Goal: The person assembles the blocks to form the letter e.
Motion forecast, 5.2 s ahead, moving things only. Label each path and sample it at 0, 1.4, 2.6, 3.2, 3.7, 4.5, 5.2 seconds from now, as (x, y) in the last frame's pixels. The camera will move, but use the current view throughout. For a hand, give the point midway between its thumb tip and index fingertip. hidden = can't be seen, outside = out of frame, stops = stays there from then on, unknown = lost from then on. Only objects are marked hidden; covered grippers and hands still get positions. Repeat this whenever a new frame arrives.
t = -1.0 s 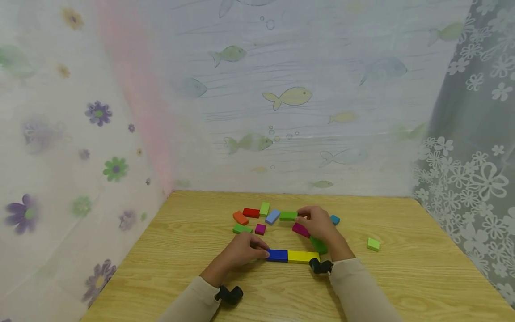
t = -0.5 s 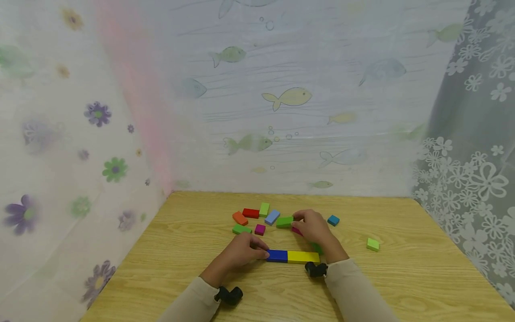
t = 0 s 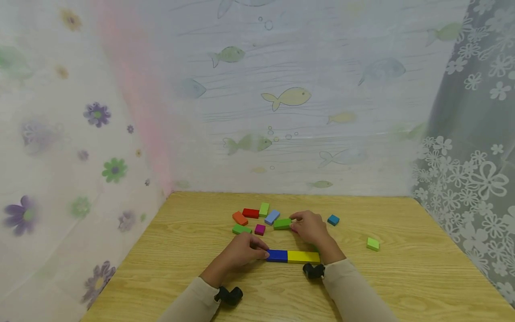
left hand: (267, 253) (267, 253) (267, 253) (267, 253) (267, 253) (267, 247) (269, 217)
right hand: (288, 221) (288, 224) (301, 225) (313, 233) stops

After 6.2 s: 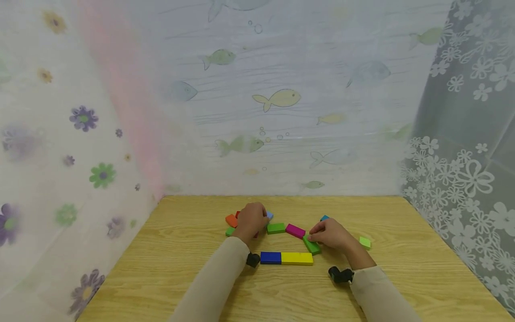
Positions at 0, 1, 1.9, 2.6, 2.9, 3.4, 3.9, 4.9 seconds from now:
light blue rectangular block: (270, 216) (269, 216) (269, 212) (267, 216) (267, 222) (268, 230) (269, 239) (260, 235)
left hand: (265, 221) (264, 220) (265, 216) (262, 221) (263, 227) (266, 235) (265, 243) (257, 239)

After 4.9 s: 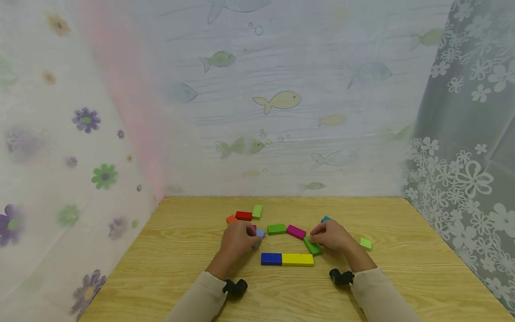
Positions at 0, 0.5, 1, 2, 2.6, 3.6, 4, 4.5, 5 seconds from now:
left hand: (257, 238) (257, 238) (257, 239) (258, 238) (258, 239) (257, 236) (249, 226) (235, 220) (235, 230)

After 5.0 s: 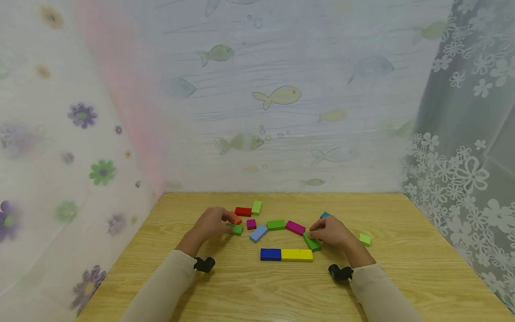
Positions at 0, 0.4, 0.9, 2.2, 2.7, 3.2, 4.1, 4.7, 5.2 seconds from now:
small magenta square block: (251, 224) (251, 224) (251, 224) (252, 224) (250, 222) (251, 230) (254, 247) (256, 253) (256, 254)
left hand: (234, 227) (234, 231) (234, 230) (251, 227) (248, 227) (247, 234) (251, 251) (252, 256) (253, 255)

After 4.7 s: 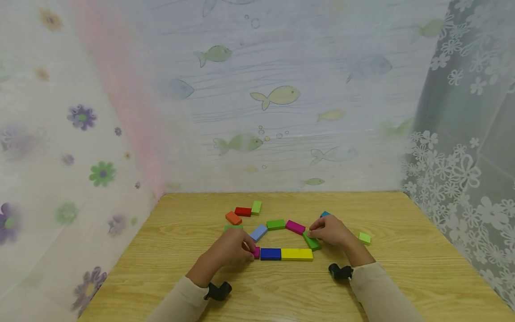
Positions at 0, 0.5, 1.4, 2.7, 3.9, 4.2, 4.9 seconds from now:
left hand: (253, 256) (254, 255) (254, 255) (250, 245) (235, 228) (235, 230) (235, 232)

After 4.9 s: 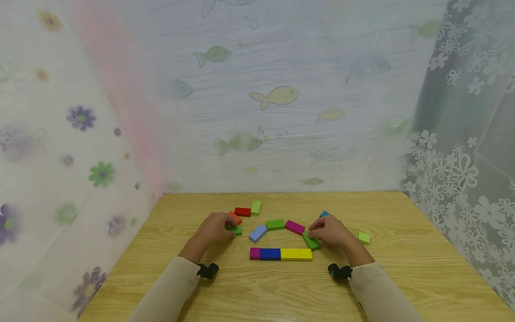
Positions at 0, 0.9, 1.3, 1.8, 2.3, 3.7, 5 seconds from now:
green rectangular block: (237, 231) (237, 230) (239, 233) (241, 241) (242, 246) (245, 246) (247, 242)
left hand: (235, 232) (237, 233) (238, 236) (242, 241) (244, 244) (247, 241) (254, 242)

